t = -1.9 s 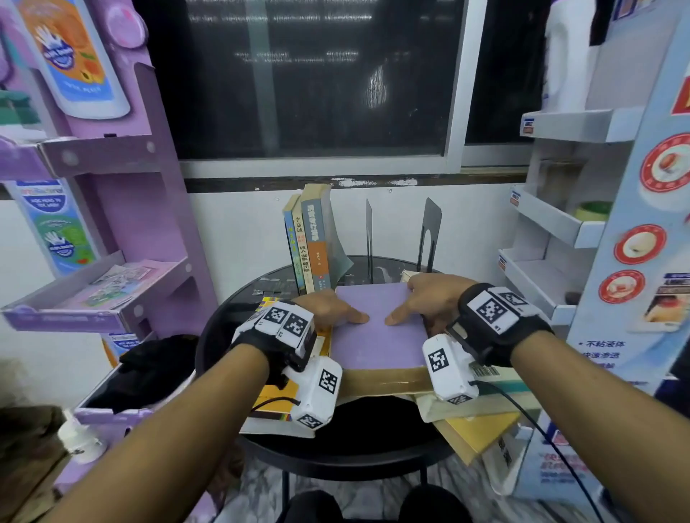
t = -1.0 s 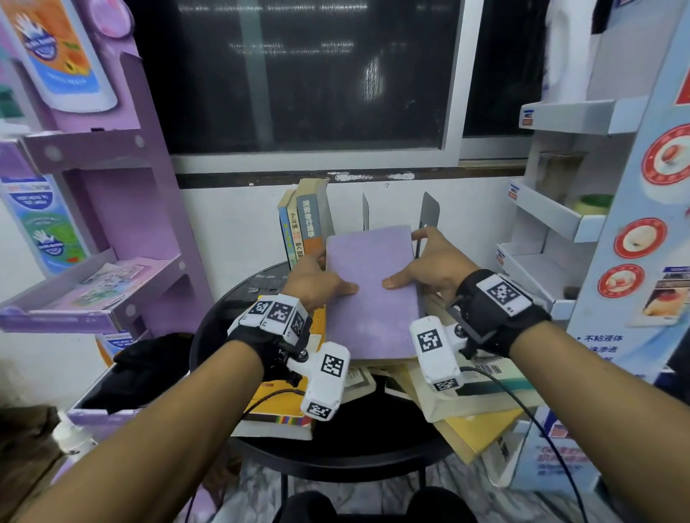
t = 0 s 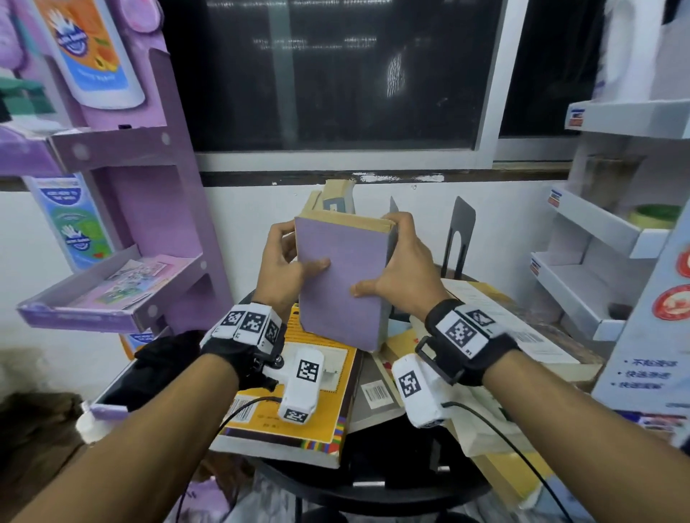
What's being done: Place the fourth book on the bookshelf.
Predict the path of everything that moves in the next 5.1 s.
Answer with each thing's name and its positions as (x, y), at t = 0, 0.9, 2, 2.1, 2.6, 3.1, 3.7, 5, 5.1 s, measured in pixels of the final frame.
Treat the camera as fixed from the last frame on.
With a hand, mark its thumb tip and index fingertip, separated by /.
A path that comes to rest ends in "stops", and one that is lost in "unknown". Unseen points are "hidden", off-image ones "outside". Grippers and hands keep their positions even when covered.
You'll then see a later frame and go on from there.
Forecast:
thick purple book with blue spine: (343, 280) (334, 284) (352, 274) (366, 269) (395, 248) (376, 238) (371, 231) (357, 250) (357, 250)
left hand: (333, 263)/(310, 229) (308, 224)/(312, 211) (298, 195)/(315, 196) (307, 197)/(313, 193) (324, 204)/(317, 180) (343, 217)/(335, 192) (336, 217)/(335, 191) (337, 225)/(333, 191) (337, 226)/(333, 191)
right hand: (347, 289)/(382, 222) (330, 250)/(348, 226) (351, 248)/(351, 214) (366, 239)/(369, 209) (399, 219)/(412, 201) (381, 213)/(391, 194) (373, 210)/(383, 196) (342, 263)/(360, 211) (343, 262)/(359, 212)

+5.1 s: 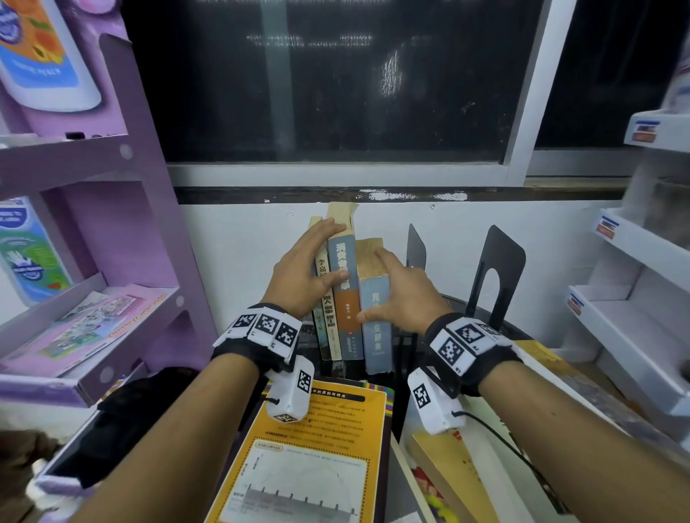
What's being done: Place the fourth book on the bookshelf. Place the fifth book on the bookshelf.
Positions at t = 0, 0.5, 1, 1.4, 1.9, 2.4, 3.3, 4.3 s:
thick purple book with blue spine: (375, 307) (375, 306) (376, 301) (375, 299) (375, 299) (377, 300) (433, 331) (433, 331)
white and yellow book with mottled picture cover: (555, 394) (555, 394) (555, 394) (555, 394) (555, 394) (555, 394) (555, 394) (558, 415)
left hand: (348, 270)/(342, 226) (349, 270)/(347, 225) (355, 269)/(352, 226) (355, 270)/(350, 226) (354, 270)/(350, 225) (352, 273)/(346, 226) (462, 337)/(441, 283) (533, 386)/(476, 339)
right hand: (355, 320)/(375, 249) (355, 313)/(371, 249) (358, 307)/(371, 247) (357, 306)/(369, 247) (357, 306)/(369, 247) (367, 296)/(377, 245) (538, 348)/(528, 314) (599, 415)/(599, 379)

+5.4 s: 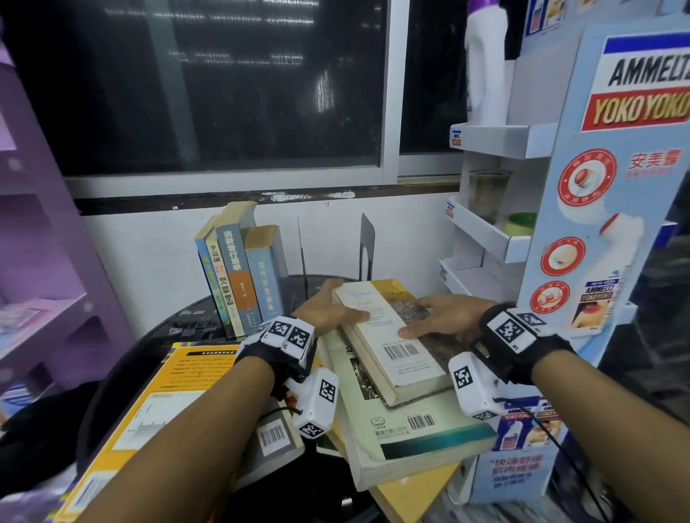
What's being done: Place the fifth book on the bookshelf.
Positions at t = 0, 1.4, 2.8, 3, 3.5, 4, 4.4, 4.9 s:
white and yellow book with mottled picture cover: (396, 336) (282, 294) (232, 301) (224, 307) (226, 311) (265, 285) (304, 270) (308, 262)
left hand: (374, 321)/(342, 288) (261, 247)/(234, 218) (193, 226)/(188, 209) (182, 209)/(188, 213) (186, 214)/(198, 220) (195, 205)/(203, 203) (245, 218)/(232, 205) (262, 232)/(224, 208)
right hand: (398, 334)/(404, 325) (287, 309)/(315, 229) (213, 262)/(237, 213) (198, 263)/(219, 222) (196, 273)/(213, 212) (239, 224)/(259, 185) (282, 208)/(302, 178) (287, 211)/(304, 182)

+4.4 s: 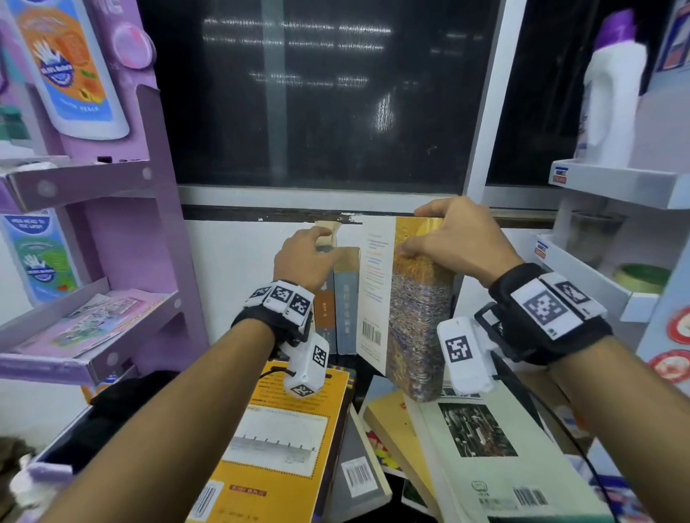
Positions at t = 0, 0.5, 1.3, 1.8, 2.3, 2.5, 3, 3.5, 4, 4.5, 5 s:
white and yellow book with mottled picture cover: (403, 304) (400, 288) (388, 279) (375, 286) (373, 295) (372, 297) (374, 298) (374, 295) (371, 290) stops
left hand: (345, 243)/(331, 229) (354, 257)/(317, 229) (361, 262)/(340, 229) (357, 262)/(333, 226) (356, 261)/(333, 227) (357, 263)/(333, 226) (358, 265)/(335, 227) (359, 271)/(343, 228) stops
right hand: (397, 241)/(415, 211) (393, 242)/(408, 214) (381, 240)/(396, 215) (374, 251)/(384, 235) (359, 261)/(376, 239) (348, 279)/(359, 243) (367, 317)/(362, 246) (364, 308)/(363, 243) (361, 301)/(359, 242) (358, 298)/(356, 241) (352, 295)/(356, 241)

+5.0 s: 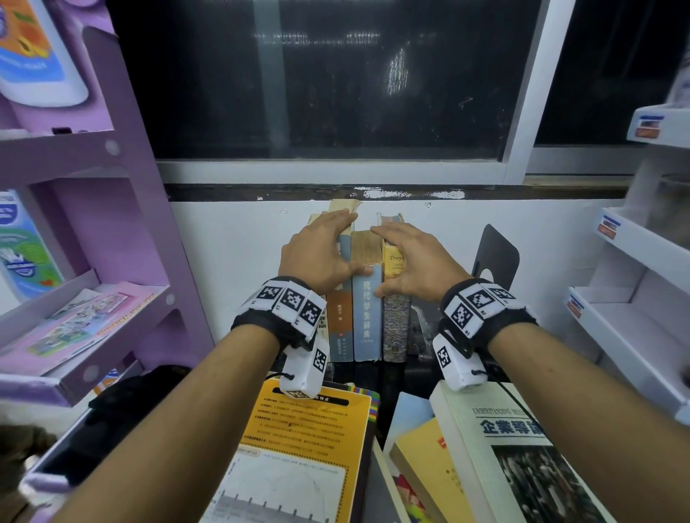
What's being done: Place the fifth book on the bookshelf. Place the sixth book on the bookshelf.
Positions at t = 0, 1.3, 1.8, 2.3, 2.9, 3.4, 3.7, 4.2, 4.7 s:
white and yellow book with mottled picture cover: (395, 291) (402, 330) (396, 344) stops
orange-yellow book with chart and striped edges: (295, 466) (295, 466) (295, 466) (282, 466) (285, 463) (283, 432) (297, 386) (309, 359) (309, 365)
left hand: (374, 267)/(354, 210) (338, 308)/(322, 244) (278, 393)/(258, 347) (264, 464)/(245, 405) (262, 462)/(240, 420) (257, 443)/(238, 375) (263, 393)/(232, 318) (275, 360)/(233, 290) (237, 273)/(232, 260)
right hand: (372, 295)/(375, 225) (375, 309)/(377, 256) (334, 384)/(361, 348) (320, 415)/(367, 376) (317, 428)/(367, 388) (319, 403)/(354, 364) (326, 350)/(363, 295) (327, 329)/(365, 252) (340, 292)/(358, 262)

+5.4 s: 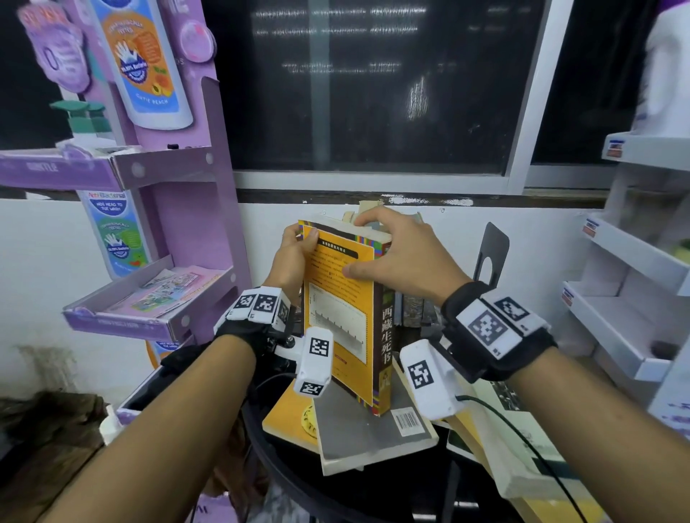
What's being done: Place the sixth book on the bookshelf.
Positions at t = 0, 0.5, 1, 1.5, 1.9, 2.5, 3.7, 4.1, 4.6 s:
orange-yellow book with chart and striped edges: (345, 313) (345, 317) (356, 318) (415, 302) (470, 278) (488, 256) (452, 253) (453, 255) (440, 255)
left hand: (311, 226)/(313, 225) (312, 216)/(313, 224) (323, 206)/(322, 217) (365, 192)/(367, 199) (400, 205)/(394, 199) (421, 219)/(410, 204) (433, 239)/(425, 222) (431, 238)/(422, 215) (433, 253)/(423, 216)
right hand: (340, 264)/(356, 225) (342, 270)/(344, 219) (352, 252)/(361, 209) (415, 224)/(425, 188) (475, 205)/(490, 172) (490, 197)/(505, 171) (442, 213)/(457, 193) (450, 220)/(457, 208) (438, 223)/(445, 207)

